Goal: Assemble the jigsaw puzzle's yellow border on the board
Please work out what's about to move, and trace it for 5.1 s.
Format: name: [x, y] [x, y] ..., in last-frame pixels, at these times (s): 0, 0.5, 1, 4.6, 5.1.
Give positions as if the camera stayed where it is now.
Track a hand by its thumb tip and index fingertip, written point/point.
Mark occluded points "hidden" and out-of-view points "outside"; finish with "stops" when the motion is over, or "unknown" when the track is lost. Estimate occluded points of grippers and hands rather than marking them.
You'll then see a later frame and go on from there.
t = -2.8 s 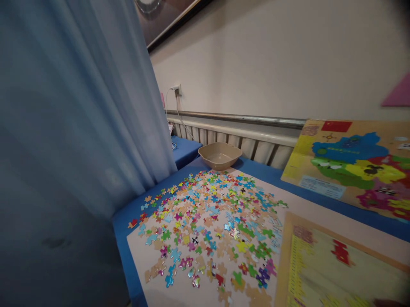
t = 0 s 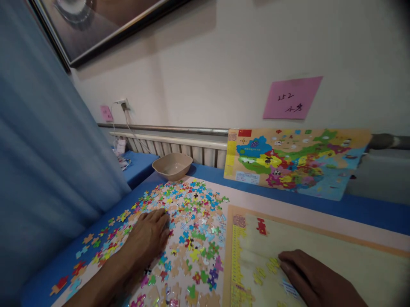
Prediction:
left hand: [166, 227]/[171, 221] [173, 225]/[172, 233] [179, 222]/[180, 231] unknown

